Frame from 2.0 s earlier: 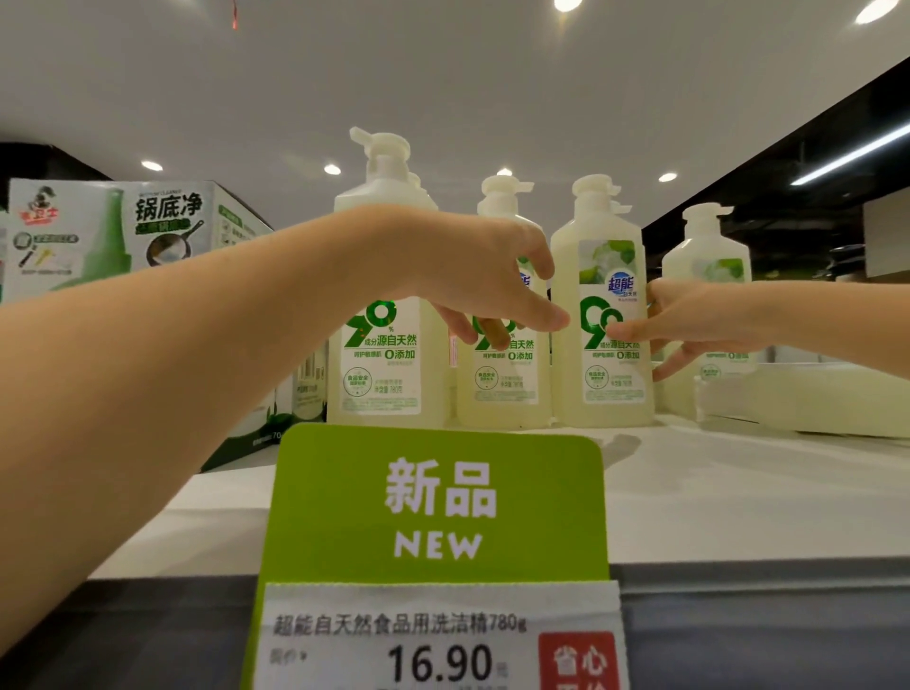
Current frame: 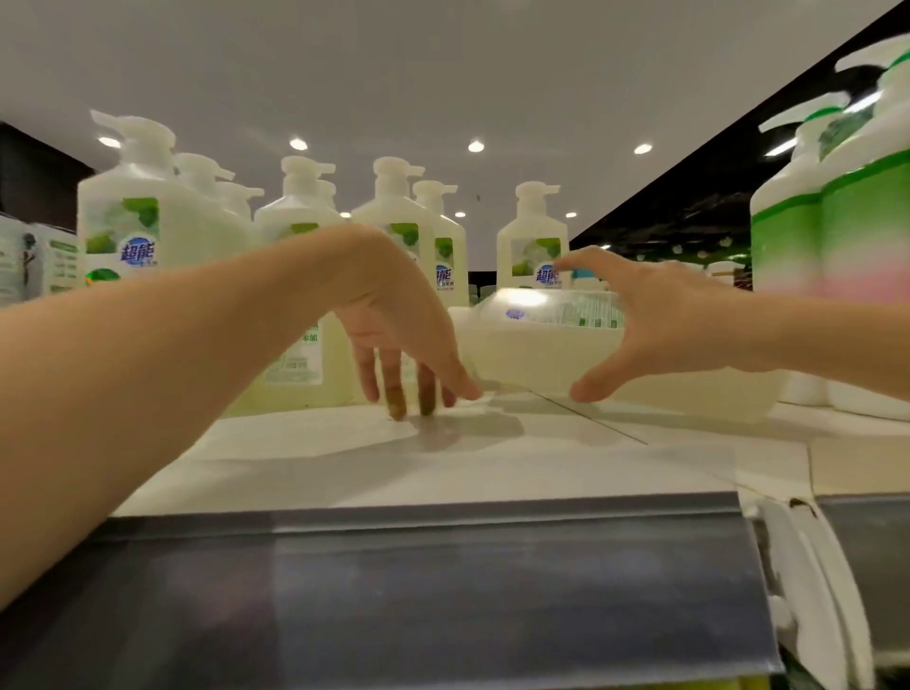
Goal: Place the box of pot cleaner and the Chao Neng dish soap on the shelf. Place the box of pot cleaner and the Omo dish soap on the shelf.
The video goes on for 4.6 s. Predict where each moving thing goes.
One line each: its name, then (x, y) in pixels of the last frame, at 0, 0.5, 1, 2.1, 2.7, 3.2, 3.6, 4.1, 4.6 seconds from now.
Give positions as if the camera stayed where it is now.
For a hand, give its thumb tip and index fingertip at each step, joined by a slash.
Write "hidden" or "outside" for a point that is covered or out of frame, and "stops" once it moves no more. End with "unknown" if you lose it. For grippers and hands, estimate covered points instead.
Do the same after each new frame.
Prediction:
pale Chao Neng dish soap pump bottle: (611, 356) (570, 311) (525, 263) (483, 297) (485, 297) (485, 297) hidden hidden hidden

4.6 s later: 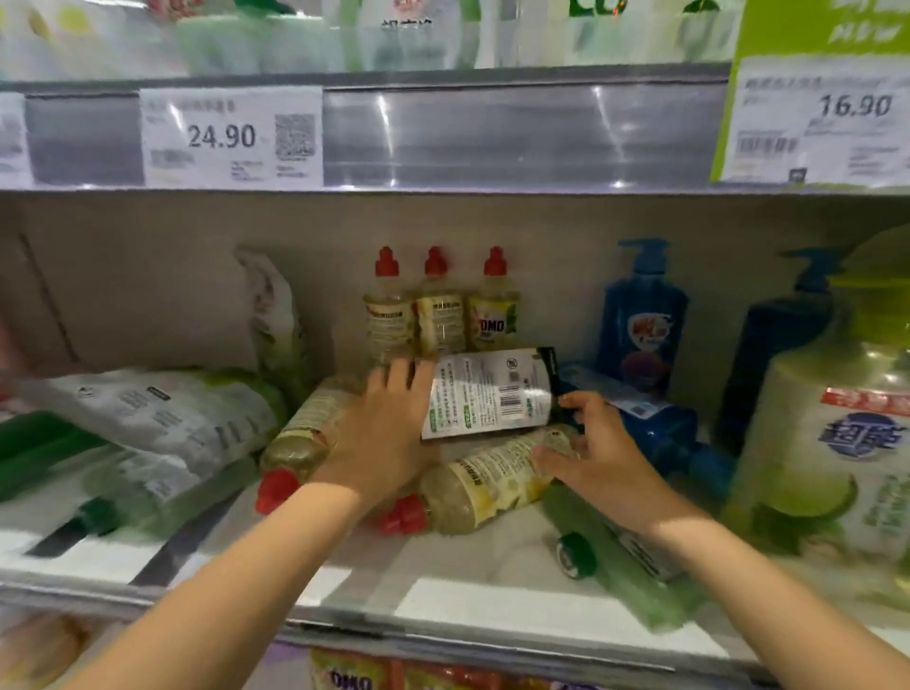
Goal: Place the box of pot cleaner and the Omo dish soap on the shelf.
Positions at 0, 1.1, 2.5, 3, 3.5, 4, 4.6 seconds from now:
white and green pot cleaner box: (488, 391) (476, 350) (236, 430) (279, 141) outside outside outside
left hand: (463, 436)/(438, 362) (458, 372)/(429, 285) (61, 417)/(195, 379) unknown
right hand: (526, 448)/(547, 399) (480, 392)/(512, 315) (31, 479)/(207, 390) unknown

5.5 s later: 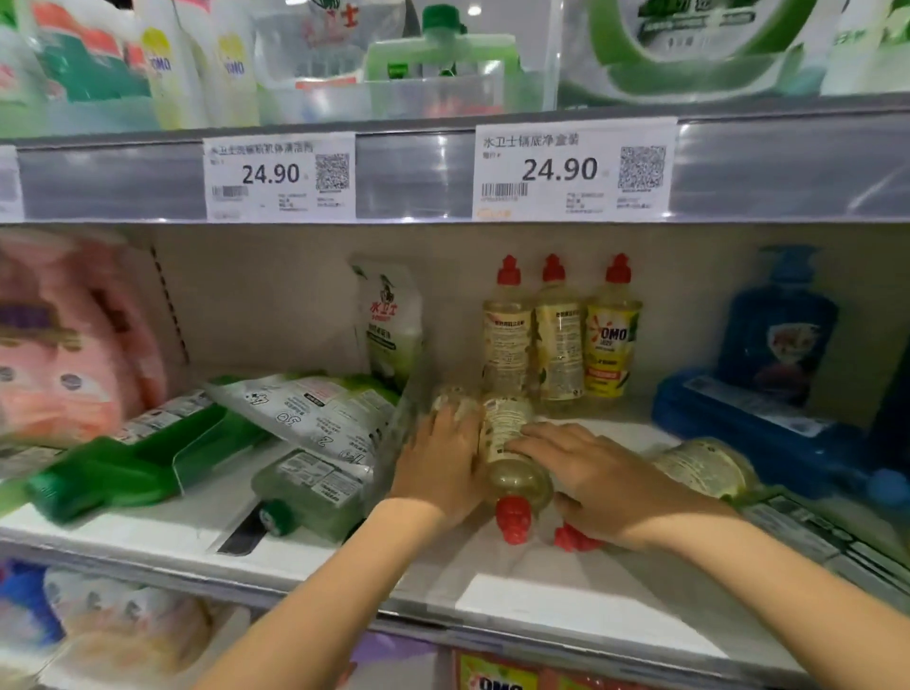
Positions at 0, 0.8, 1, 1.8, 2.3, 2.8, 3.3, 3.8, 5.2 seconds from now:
orange-label Omo dish soap bottle: (508, 334) (508, 334) (505, 337) (485, 335) (457, 330) (446, 331) (450, 329) (447, 320) (447, 320)
orange-label Omo dish soap bottle: (451, 410) (451, 410) (451, 410) (451, 410) (451, 410) (451, 410) (451, 410) (446, 417) (449, 448)
left hand: (483, 452)/(479, 402) (482, 473)/(482, 459) (482, 475)/(488, 470) (482, 475)/(485, 458) (488, 474)/(487, 449) (486, 476)/(490, 458) (478, 463)/(479, 437) (473, 467)/(473, 450) (409, 403)/(448, 374)
right hand: (544, 488)/(493, 424) (485, 339)/(499, 314) (466, 314)/(509, 298) (465, 318)/(492, 288) (442, 321)/(457, 292) (434, 316)/(443, 286) (452, 312)/(468, 274) (435, 396)/(422, 362) (455, 470)/(444, 384)

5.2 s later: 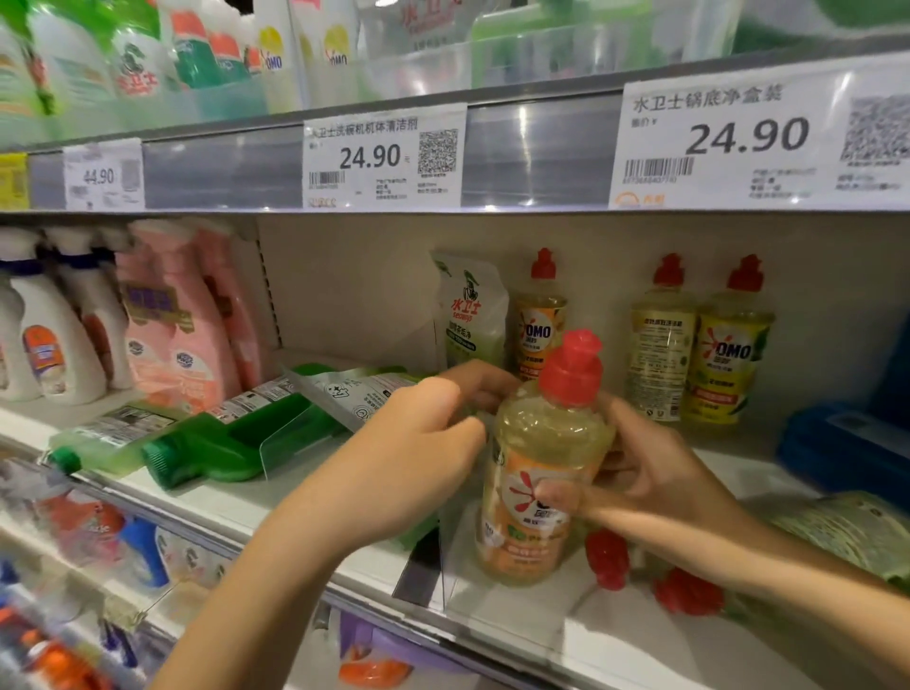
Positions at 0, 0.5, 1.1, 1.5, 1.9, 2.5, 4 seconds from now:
orange-label Omo dish soap bottle: (540, 477) (527, 464) (531, 367) (534, 351) stops
yellow-label Omo dish soap bottle: (606, 548) (606, 548) (606, 548) (606, 548) (606, 548) (591, 473) (619, 429)
left hand: (494, 417)/(541, 387) (576, 471)/(520, 328) (522, 486)/(489, 399) (516, 488)/(488, 401) (515, 487)/(491, 401) (515, 474)/(493, 429) (665, 421)/(622, 352)
right hand: (544, 501)/(535, 399) (515, 482)/(528, 353) (518, 376)/(534, 305) (520, 356)/(541, 292) (514, 356)/(573, 286) (623, 489)/(538, 468) (607, 458)/(586, 396)

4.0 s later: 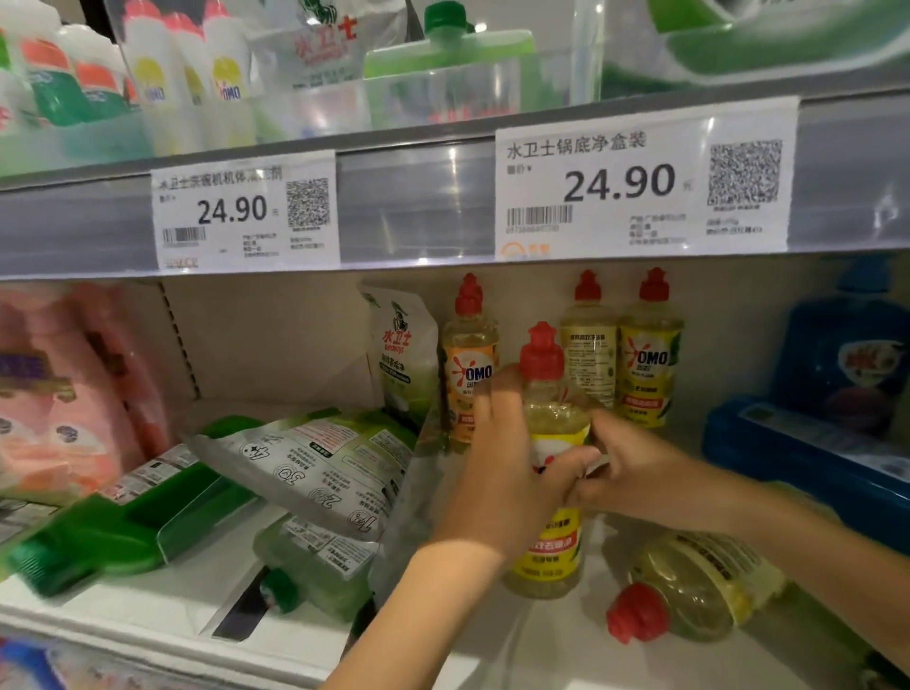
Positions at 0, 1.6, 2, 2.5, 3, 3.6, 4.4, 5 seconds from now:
yellow-label Omo dish soap bottle: (547, 477) (566, 409) (585, 378) (595, 334) (605, 287) stops
yellow-label Omo dish soap bottle: (589, 353) (631, 399) (659, 425) (660, 426) (669, 419) (644, 427) (597, 402) (582, 382)
left hand: (598, 445)/(550, 379) (579, 384)/(532, 333) (586, 357)/(559, 316) unknown
right hand: (548, 488)/(521, 426) (576, 447)/(599, 414) (619, 488)/(649, 457) (616, 487)/(646, 457) (616, 476)/(633, 451) (641, 454)/(645, 408) (585, 423)/(601, 348) (576, 400)/(597, 331)

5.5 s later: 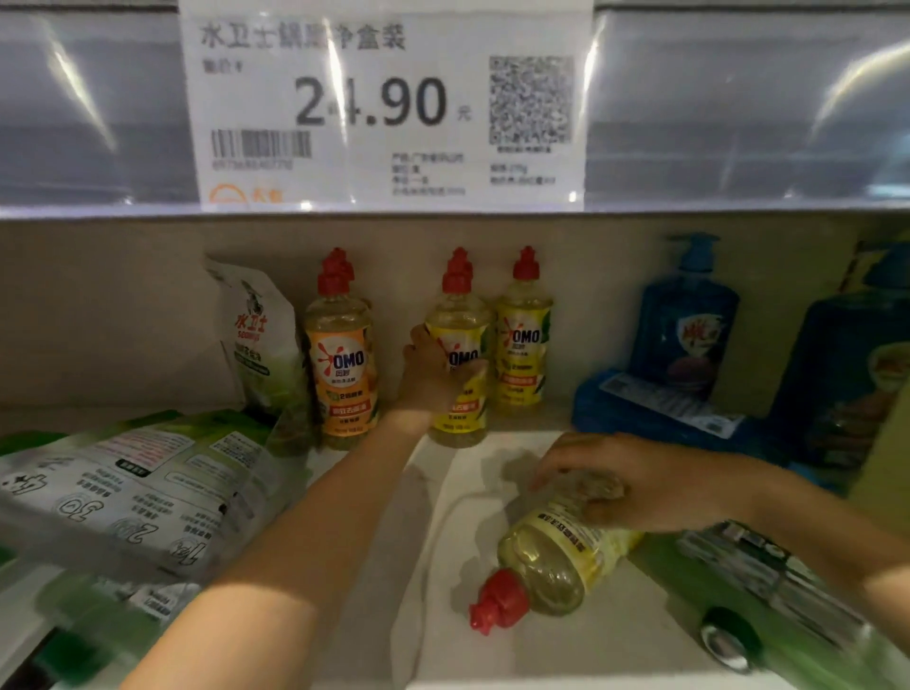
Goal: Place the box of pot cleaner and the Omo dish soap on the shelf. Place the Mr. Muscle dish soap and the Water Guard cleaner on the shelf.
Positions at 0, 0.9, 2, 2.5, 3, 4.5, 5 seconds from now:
yellow-label Omo dish soap bottle: (573, 541) (514, 518) (548, 412) (536, 372) stops
blue dish soap pump bottle: (680, 420) (680, 420) (680, 420) (680, 420) (680, 420) (663, 430) (729, 413)
left hand: (494, 358)/(433, 339) (450, 530)/(455, 483) (565, 418)/(535, 377) (521, 366)/(508, 346) (512, 385)/(521, 366) (550, 437)/(535, 456) (745, 505)/(658, 378)
right hand: (570, 514)/(519, 485) (503, 567)/(461, 471) (546, 409)/(551, 359) (529, 370)/(535, 334) (526, 370)/(530, 340) (669, 473)/(677, 398) unknown

